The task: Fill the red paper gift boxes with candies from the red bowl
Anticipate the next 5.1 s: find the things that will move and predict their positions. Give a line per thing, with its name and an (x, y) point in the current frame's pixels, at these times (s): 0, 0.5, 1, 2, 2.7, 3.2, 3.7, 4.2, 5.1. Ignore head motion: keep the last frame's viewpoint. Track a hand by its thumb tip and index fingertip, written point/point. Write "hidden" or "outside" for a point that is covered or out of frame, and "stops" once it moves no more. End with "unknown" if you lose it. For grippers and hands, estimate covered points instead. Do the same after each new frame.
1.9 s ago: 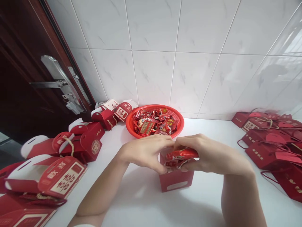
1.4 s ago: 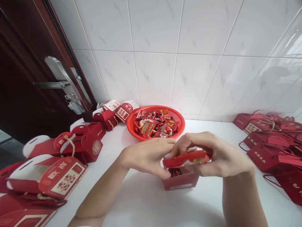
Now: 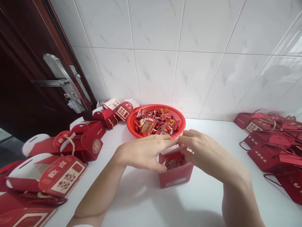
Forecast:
red gift box with window: (176, 172) (173, 168) (169, 158) (171, 152) (170, 153) (248, 186) hidden hidden hidden
left hand: (167, 167)/(183, 149) (172, 154)/(182, 152) (165, 142)/(174, 140) (169, 146)/(169, 145) (165, 141)/(168, 146) (167, 155)/(173, 146) (160, 144)/(165, 134) (156, 133)/(161, 125) (75, 123)/(81, 120)
right hand: (186, 148)/(182, 155) (191, 143)/(188, 142) (182, 147)/(180, 138) (181, 141)/(181, 137) (176, 137)/(172, 136) (294, 178)/(285, 172) unknown

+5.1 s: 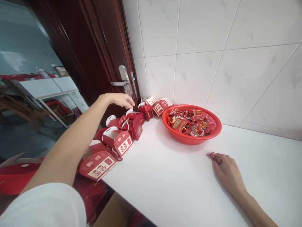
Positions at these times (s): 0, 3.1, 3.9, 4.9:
small dark red candy: (216, 158) (219, 154) (219, 153) (203, 122)
left hand: (133, 110)/(134, 109) (192, 127)/(199, 124) (193, 124)/(193, 125) (195, 114)/(197, 111)
right hand: (215, 161)/(213, 157) (222, 153)/(218, 155) (222, 153)/(219, 156) (203, 122)/(202, 123)

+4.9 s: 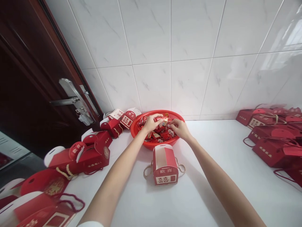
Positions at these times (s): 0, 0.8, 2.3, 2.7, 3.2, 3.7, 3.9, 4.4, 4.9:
colorful printed candy packet: (163, 120) (169, 120) (170, 120) (170, 121) (169, 124) (172, 126) hidden hidden hidden
red and white wrapped candy: hidden hidden hidden hidden (160, 127) (160, 128) (160, 128) (164, 124) (164, 125)
left hand: (163, 119)/(164, 117) (168, 125)/(166, 115) (166, 132)/(166, 133) (159, 128)/(162, 123) (155, 128)/(157, 122) (156, 132)/(157, 131) (158, 122)/(155, 128) (161, 118)/(159, 124) (151, 144)/(155, 138)
right hand: (171, 125)/(170, 126) (172, 120)/(173, 119) (175, 119)/(176, 119) (175, 119)/(176, 118) (171, 125)/(171, 123) (171, 127)/(169, 124) (169, 127)/(168, 124) (163, 124)/(165, 122) (165, 125)/(168, 123)

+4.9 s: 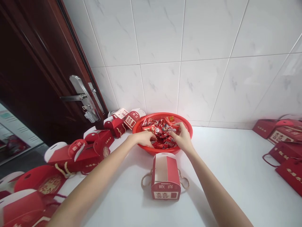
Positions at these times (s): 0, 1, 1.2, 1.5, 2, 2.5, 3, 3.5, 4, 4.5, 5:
red snack packet with yellow emblem: hidden (155, 135) (154, 134) (157, 133) (159, 135) (161, 134) (164, 135) (168, 136) (171, 136) (168, 138) (167, 139)
left hand: (153, 149)/(158, 143) (157, 130)/(159, 126) (158, 127)/(159, 125) (161, 128)/(160, 127) (163, 128)/(160, 131) (156, 129)/(155, 133) (153, 149)/(153, 146) (160, 137)/(160, 135) (162, 131)/(163, 127) (162, 132)/(163, 129) (153, 128)/(157, 128)
right hand: (169, 131)/(173, 127) (172, 130)/(174, 127) (172, 131)/(173, 127) (166, 131)/(170, 129) (169, 132)/(173, 134) (171, 134)/(170, 129) stops

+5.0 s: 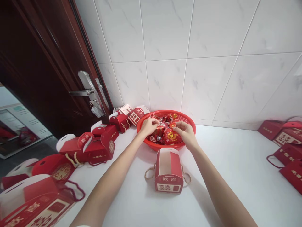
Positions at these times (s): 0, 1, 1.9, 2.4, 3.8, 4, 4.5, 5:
red snack packet with yellow emblem: hidden hidden (165, 135) (165, 124) (168, 127) (169, 126) (173, 126) (175, 126)
left hand: (156, 125)/(160, 125) (168, 141)/(173, 134) (167, 142)/(170, 137) (163, 123)/(162, 114) (170, 130)/(170, 127) (169, 126)/(167, 126) (158, 134)/(154, 131) (159, 122)/(158, 124)
right hand: (172, 126)/(173, 126) (175, 123)/(176, 125) (171, 130)/(173, 132) (174, 123)/(176, 125) (171, 125)/(174, 129) (173, 124)/(175, 127) (176, 121)/(179, 116) (177, 120)/(177, 122)

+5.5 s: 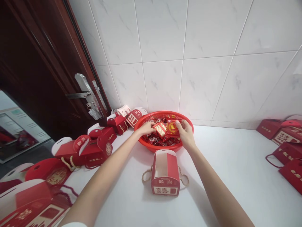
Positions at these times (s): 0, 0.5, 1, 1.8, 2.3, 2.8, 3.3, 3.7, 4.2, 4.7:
red snack packet with yellow emblem: (173, 127) (171, 128) (171, 129) (172, 126) (172, 127) (172, 128) (171, 129) (171, 129) (176, 125) (179, 122)
dark red candy with white label: hidden hidden hidden (162, 123) (160, 122) (162, 124) (164, 128) (165, 129) (172, 123) (176, 120)
left hand: (156, 132)/(159, 129) (157, 134)/(158, 130) (156, 141)/(159, 133) (161, 127)/(161, 122) (157, 125)/(158, 124) (158, 129)/(161, 128) (164, 133)/(165, 118) (164, 137)/(167, 126) (154, 126)/(158, 127) (158, 136)/(160, 130)
right hand: (176, 119)/(176, 124) (175, 120)/(175, 124) (174, 120)/(174, 124) (177, 119)/(176, 124) (176, 119)/(176, 123) (174, 120)/(176, 125) (171, 122)/(172, 123) (165, 129)/(168, 127) (172, 123)/(176, 121) (175, 120)/(179, 120)

